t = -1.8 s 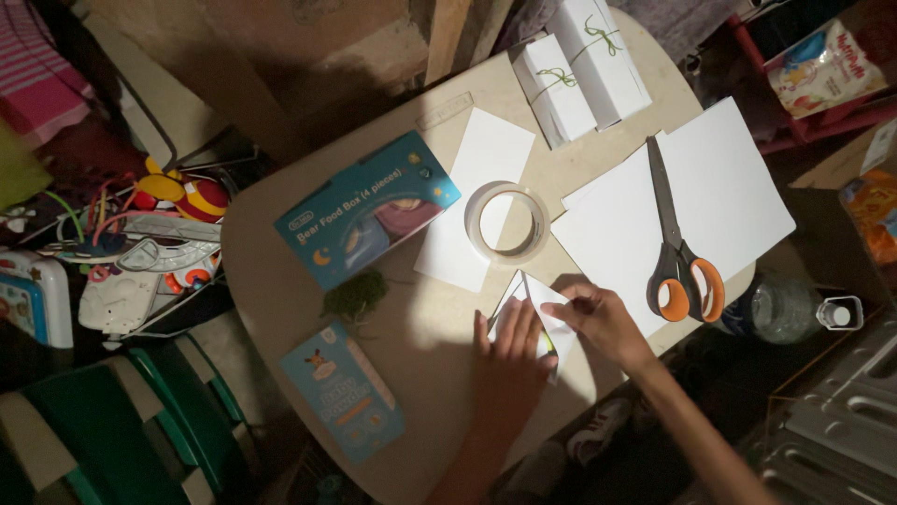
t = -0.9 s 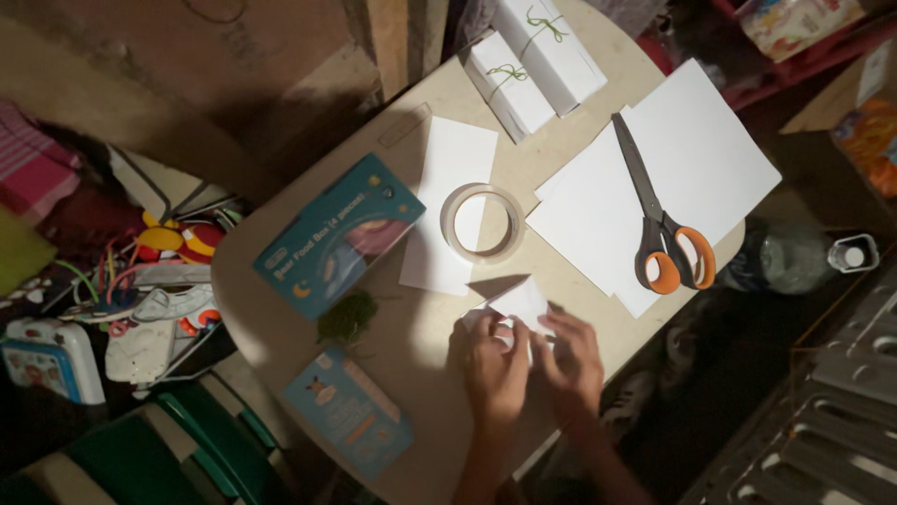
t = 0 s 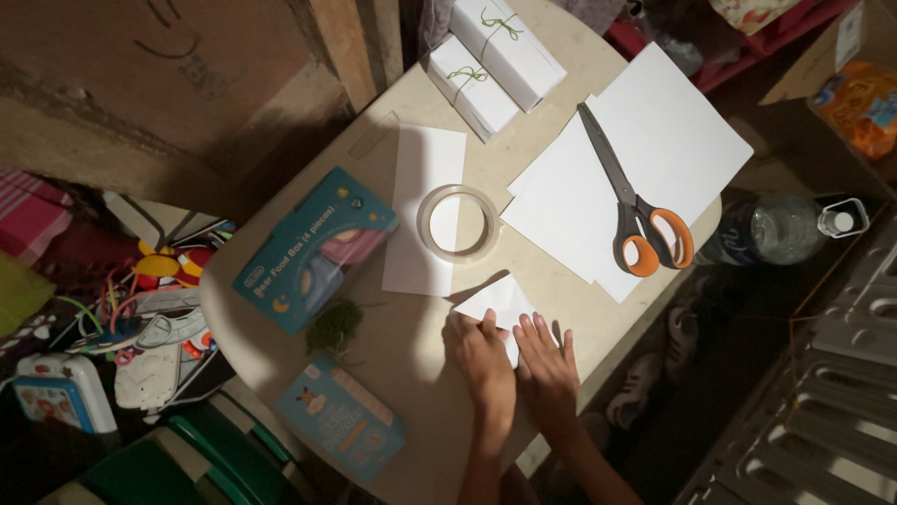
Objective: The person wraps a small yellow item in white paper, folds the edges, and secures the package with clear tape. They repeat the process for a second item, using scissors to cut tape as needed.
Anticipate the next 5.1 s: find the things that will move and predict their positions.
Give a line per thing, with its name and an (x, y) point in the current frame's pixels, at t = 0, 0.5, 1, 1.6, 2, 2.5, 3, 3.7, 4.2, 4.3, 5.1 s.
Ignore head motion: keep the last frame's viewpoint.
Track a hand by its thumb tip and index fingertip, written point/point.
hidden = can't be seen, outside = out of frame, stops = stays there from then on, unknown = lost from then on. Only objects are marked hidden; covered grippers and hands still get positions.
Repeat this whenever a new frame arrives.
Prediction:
folded white paper packet with yellow item inside: (502, 317) (499, 315) (497, 321) (495, 324) (510, 327) (516, 332) (512, 340) stops
roll of clear tape: (457, 223) (457, 223) (457, 223) (457, 223) (457, 223) (457, 223) (456, 221) (563, 247) (565, 217) (582, 217) (572, 225)
scissors with orange and black handles: (631, 203) (631, 203) (631, 203) (631, 203) (631, 203) (631, 203) (631, 203) (631, 203) (631, 203) (631, 203) (725, 224)
left hand: (484, 316)/(474, 312) (484, 329)/(463, 315) (485, 324)/(469, 323) (482, 331)/(475, 311) (493, 359)/(496, 322) (520, 355)/(509, 328) (506, 232)/(508, 223) (564, 200)/(557, 192) (588, 229)/(570, 179) (602, 225)/(589, 161) (584, 232)/(582, 168)
right hand: (523, 357)/(519, 327) (524, 348)/(526, 312) (519, 362)/(505, 321) (502, 366)/(501, 323) (520, 366)/(509, 322) (543, 306)/(536, 280) (584, 269)/(584, 250) (543, 255)/(526, 271) (543, 248)/(542, 244) (559, 252)/(569, 228) (739, 286)/(734, 239)

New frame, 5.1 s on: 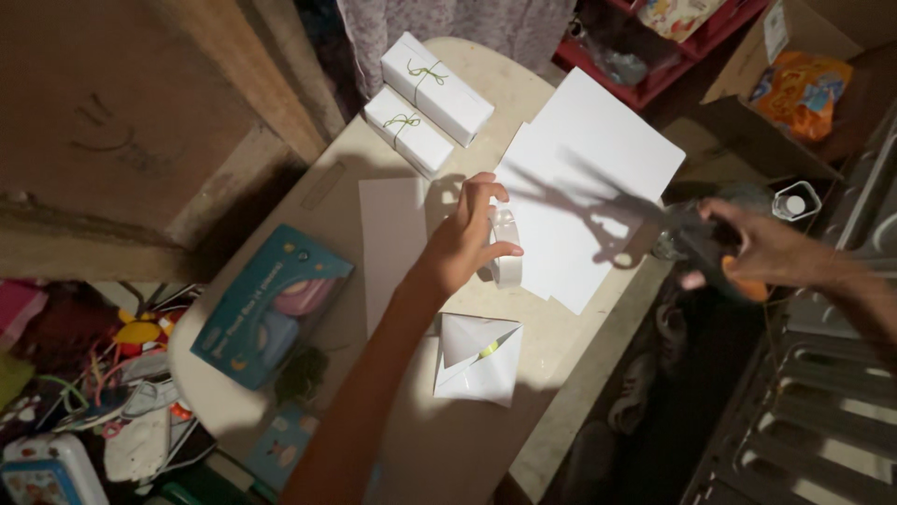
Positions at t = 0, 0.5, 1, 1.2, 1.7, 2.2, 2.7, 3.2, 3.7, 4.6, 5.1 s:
roll of clear tape: (506, 248) (510, 254) (504, 260) (487, 253) (414, 251) (398, 269) stops
scissors with orange and black handles: (664, 220) (620, 231) (646, 218) (631, 204) (558, 204) (540, 213) stops
left hand: (523, 252)/(504, 195) (524, 264)/(512, 215) (519, 271)/(501, 205) (503, 255)/(450, 193) (451, 260)/(479, 226) (477, 303)/(501, 275) (465, 360)/(484, 325) (449, 387)/(462, 331) (452, 379)/(473, 344) (439, 388)/(451, 365) (444, 400)/(439, 365)
right hand: (692, 278)/(680, 232) (647, 271)/(626, 231) (687, 250)/(673, 217) (658, 243)/(656, 207) (581, 246)/(589, 211) (526, 273)/(519, 265) (524, 333)/(520, 340) (496, 374)/(522, 358) (479, 373)/(524, 354) (483, 351)/(527, 337) (476, 380)/(472, 377)

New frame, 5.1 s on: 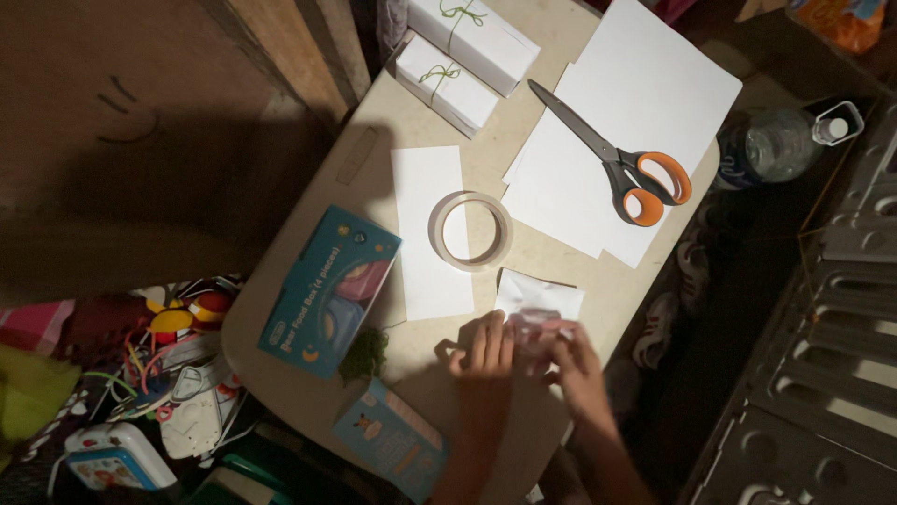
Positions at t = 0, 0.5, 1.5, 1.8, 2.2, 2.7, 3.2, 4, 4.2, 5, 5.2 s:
folded white paper packet with yellow item inside: (537, 311) (541, 313) (532, 316) (519, 330) (522, 326) (522, 325) (531, 326) (527, 325) (526, 320) (534, 323) (536, 325)
left hand: (511, 358)/(504, 324) (515, 352)/(508, 327) (519, 372)/(508, 330) (474, 361)/(498, 328) (490, 371)/(509, 330) (492, 367)/(509, 328) (487, 343)/(528, 329) (495, 343)/(512, 324) (495, 351)/(504, 339) (520, 362)/(531, 329) (533, 355)/(530, 337)
right hand: (551, 336)/(544, 333) (528, 324)/(520, 328) (540, 366)/(550, 307) (536, 369)/(523, 311) (547, 368)/(515, 316) (536, 376)/(515, 345) (555, 372)/(526, 343) (541, 367)/(526, 345) (539, 359)/(529, 347) (539, 362)/(532, 351) (544, 350)/(534, 340)

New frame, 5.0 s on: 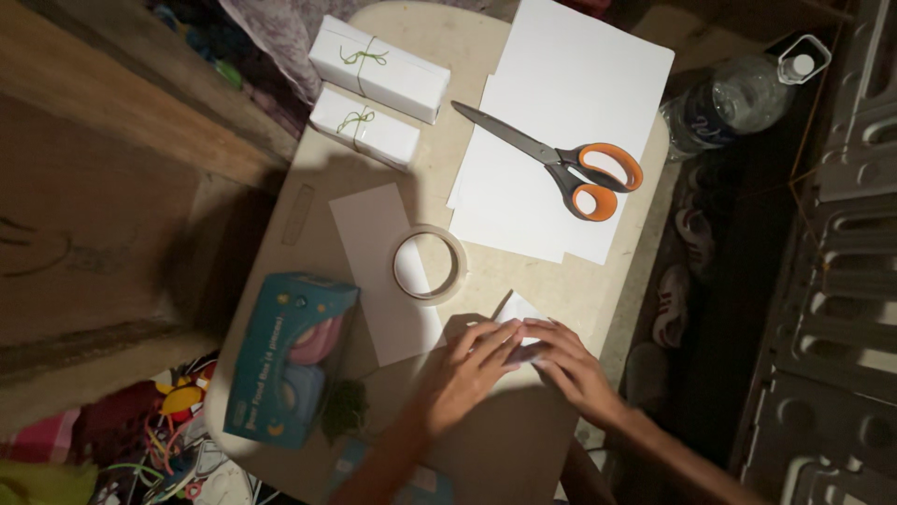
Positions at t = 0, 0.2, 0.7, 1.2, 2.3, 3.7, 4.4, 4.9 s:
folded white paper packet with yellow item inside: (520, 328) (520, 330) (514, 335) (518, 335) (531, 337) (506, 339) (512, 336) (515, 336)
left hand: (509, 372)/(512, 337) (518, 363)/(512, 344) (510, 342)/(504, 334) (505, 339)/(504, 322) (515, 331)/(510, 327) (472, 368)/(474, 367) (502, 363)/(500, 330) (523, 355)/(502, 328)
right hand: (538, 365)/(528, 355) (537, 353)/(527, 344) (534, 342)/(523, 347) (537, 352)/(535, 331) (549, 361)/(557, 330) (538, 366)/(517, 341) (531, 355)/(515, 329) (538, 354)/(511, 323)

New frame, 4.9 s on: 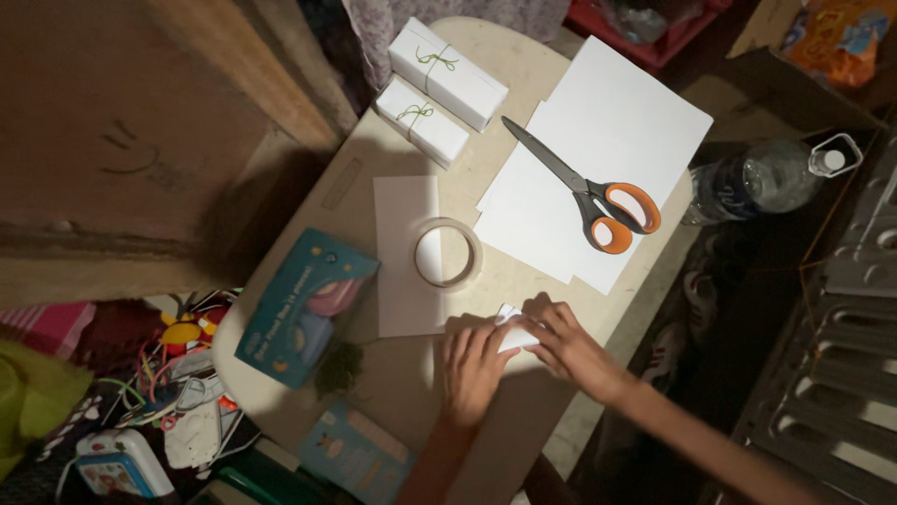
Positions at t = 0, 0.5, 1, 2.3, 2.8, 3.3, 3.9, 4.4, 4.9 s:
folded white paper packet with yellow item inside: (516, 332) (522, 337) (521, 329) (516, 326) (522, 332) (521, 316) (513, 327) (512, 307) (507, 303)
roll of clear tape: (446, 254) (446, 254) (446, 254) (446, 254) (446, 254) (446, 254) (446, 254) (452, 238) (442, 234)
left hand: (517, 353)/(505, 322) (523, 349)/(504, 325) (512, 349)/(507, 334) (518, 338)/(494, 313) (515, 346)/(508, 327) (519, 337)/(506, 332) (513, 333)/(497, 322) (487, 266)/(489, 247) (497, 267)/(492, 251)
right hand: (532, 354)/(516, 319) (539, 351)/(514, 322) (532, 329)/(518, 327) (523, 341)/(501, 309) (532, 339)/(521, 326) (532, 328)/(517, 316) (533, 339)/(514, 315) (534, 321)/(518, 294) (535, 322)/(521, 293)

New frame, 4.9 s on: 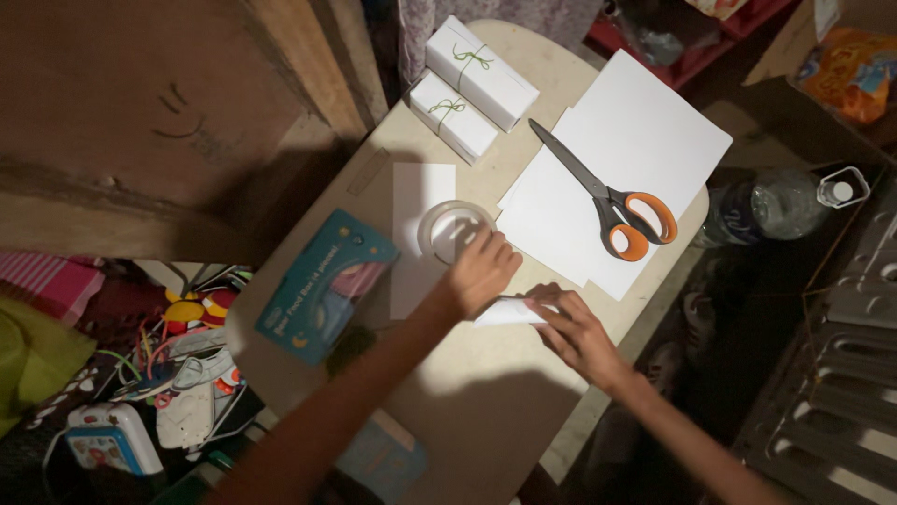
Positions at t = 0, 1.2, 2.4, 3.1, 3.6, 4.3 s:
folded white paper packet with yellow item inside: (513, 310) (513, 279) (481, 272) (531, 308) (528, 319) (553, 332)
roll of clear tape: (455, 236) (479, 329) (504, 341) (520, 381) (521, 385) (560, 355)
left hand: (506, 274)/(503, 258) (471, 330)/(476, 322) (485, 309)/(487, 302) (514, 338)/(526, 328) (511, 336)/(521, 328) (543, 334)/(527, 313)
right hand: (538, 331)/(528, 302) (509, 308)/(516, 295) (492, 294)/(494, 272) (536, 328)/(535, 298) (548, 350)/(534, 328) (573, 365)/(571, 353)

